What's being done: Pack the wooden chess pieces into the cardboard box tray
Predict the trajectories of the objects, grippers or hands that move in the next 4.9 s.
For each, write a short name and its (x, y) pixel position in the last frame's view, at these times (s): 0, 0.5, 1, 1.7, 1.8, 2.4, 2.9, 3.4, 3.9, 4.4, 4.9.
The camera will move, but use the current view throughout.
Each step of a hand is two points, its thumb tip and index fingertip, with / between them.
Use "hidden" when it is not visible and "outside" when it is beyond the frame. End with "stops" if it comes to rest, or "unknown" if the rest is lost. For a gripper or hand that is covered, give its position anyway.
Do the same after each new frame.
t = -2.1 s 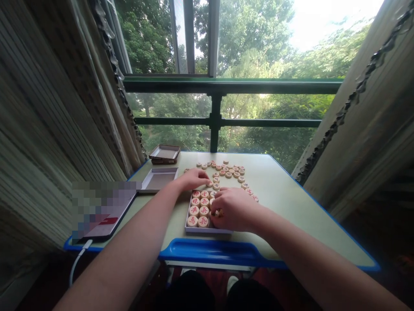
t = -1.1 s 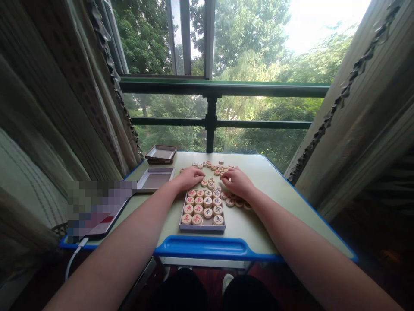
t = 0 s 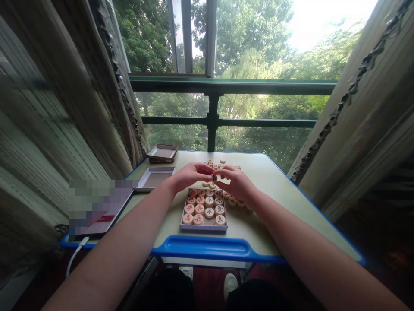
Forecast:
round wooden chess piece: (214, 176) (206, 206) (205, 210) (207, 210) (207, 211) (208, 215) stops
left hand: (213, 180)/(215, 172) (210, 167)/(211, 166) (209, 167)/(210, 167) (209, 168)/(209, 169) (209, 168)/(209, 168) (209, 170)/(209, 170) (210, 173)/(210, 173) (208, 180)/(208, 181) (193, 181)/(187, 185) (193, 184)/(193, 189) (193, 184)/(192, 186)
right hand: (214, 182)/(213, 176) (212, 207)/(209, 202) (210, 214)/(208, 207) (213, 213)/(209, 209) (213, 213)/(210, 209) (230, 186)/(228, 187) (234, 207)/(228, 200) (230, 202)/(231, 202) (235, 204)/(238, 207) (225, 196)/(231, 201) (224, 192)/(230, 198)

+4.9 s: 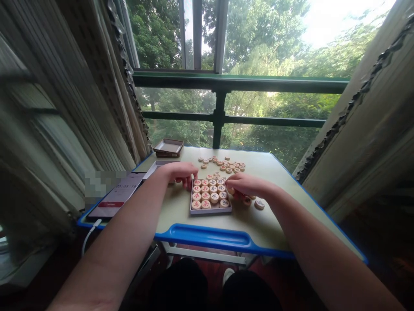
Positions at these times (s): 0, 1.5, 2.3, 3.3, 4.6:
round wooden chess piece: hidden (214, 185) (220, 177) (215, 183) (211, 193)
left hand: (198, 177)/(197, 180) (209, 184)/(209, 187) (218, 178)/(215, 181) (213, 184)/(209, 185) (215, 173)/(209, 179)
right hand: (227, 186)/(233, 192) (223, 191)/(215, 191) (217, 180)/(218, 176) (216, 188)/(216, 181) (211, 197)/(211, 193)

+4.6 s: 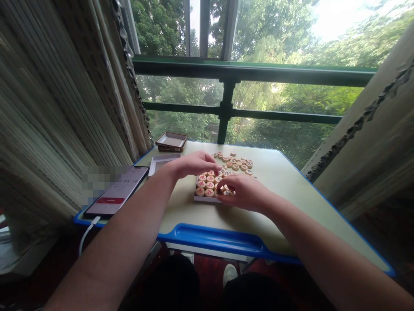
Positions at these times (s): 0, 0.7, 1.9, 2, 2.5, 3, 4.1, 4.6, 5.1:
round wooden chess piece: hidden hidden hidden hidden hidden (238, 174) (232, 172) (219, 192) (219, 193)
left hand: (225, 171)/(217, 176) (225, 174)/(217, 176) (223, 161)/(219, 167) (223, 162)/(220, 167) (217, 168)/(219, 170) (211, 163)/(217, 165) (210, 161)/(215, 164) stops
right hand: (220, 196)/(218, 191) (221, 198)/(217, 192) (248, 184)/(244, 182) (248, 186)/(242, 183) (235, 174)/(236, 173) (238, 174)/(240, 171) (231, 174)/(235, 174) (217, 197)/(224, 191) (217, 197)/(223, 191)

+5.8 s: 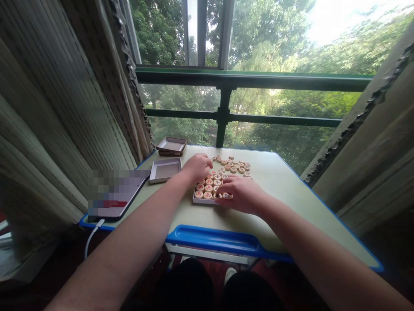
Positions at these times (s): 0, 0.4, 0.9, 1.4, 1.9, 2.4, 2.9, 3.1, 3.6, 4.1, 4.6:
left hand: (206, 166)/(212, 169) (204, 161)/(207, 164) (201, 168)/(205, 172) (200, 169)/(204, 171) (201, 170)/(205, 172) (201, 169)/(205, 171) (201, 169)/(205, 171) (200, 169)/(204, 171) (212, 177)/(214, 164) (207, 209)/(206, 163) (191, 220)/(199, 170)
right hand: (217, 199)/(219, 197) (221, 194)/(220, 167) (225, 209)/(220, 168) (224, 199)/(221, 172) (222, 199)/(221, 174) (222, 192)/(222, 173) (223, 190)/(220, 173) (227, 206)/(220, 170) (228, 209)/(220, 169) (228, 208)/(220, 171) (221, 223)/(208, 179)

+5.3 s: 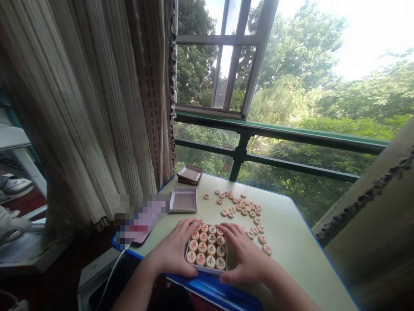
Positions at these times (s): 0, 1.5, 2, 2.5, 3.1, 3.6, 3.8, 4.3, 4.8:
white cardboard box tray of chess pieces: (207, 248) (197, 234) (189, 241) (183, 285) (183, 285) (189, 262) (189, 250) (193, 245) (199, 248)
printed Chinese chess box lid: (190, 174) (190, 174) (193, 169) (202, 225) (209, 221) (203, 228) stops
left hand: (191, 276)/(201, 220) (202, 257)/(197, 208) (198, 233)/(187, 204) (184, 221)/(187, 218) (189, 228)/(186, 205) (194, 261)/(186, 206) (193, 259)/(185, 205) (193, 253)/(188, 208) (194, 251)/(190, 209)
right hand: (223, 286)/(216, 226) (195, 183)/(194, 183) (199, 174)/(200, 177) (222, 211)/(219, 215) (223, 241)/(222, 228) (220, 240)/(219, 234) (219, 239)/(216, 233) (216, 237)/(213, 231) (218, 236)/(212, 235)

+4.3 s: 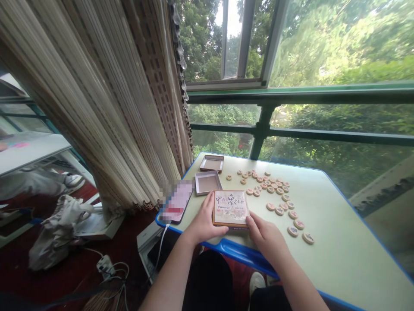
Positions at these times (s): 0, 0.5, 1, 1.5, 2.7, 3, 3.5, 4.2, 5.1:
printed Chinese chess box lid: (231, 208) (231, 208) (231, 208) (230, 209) (270, 215) (304, 203) (318, 190) (316, 189) (324, 182)
left hand: (226, 229)/(215, 191) (227, 228)/(217, 192) (228, 224)/(219, 193) (224, 211)/(215, 194) (264, 219)/(263, 207) (295, 204)/(290, 196) (305, 190)/(299, 182) (303, 189)/(296, 180) (319, 191)/(312, 189)
right hand: (247, 216)/(242, 210) (248, 214)/(241, 214) (247, 214)/(244, 218) (246, 216)/(246, 217) (292, 229)/(291, 239) (324, 210)/(321, 222) (337, 197)/(333, 201) (326, 204)/(325, 195) (345, 205)/(338, 193)

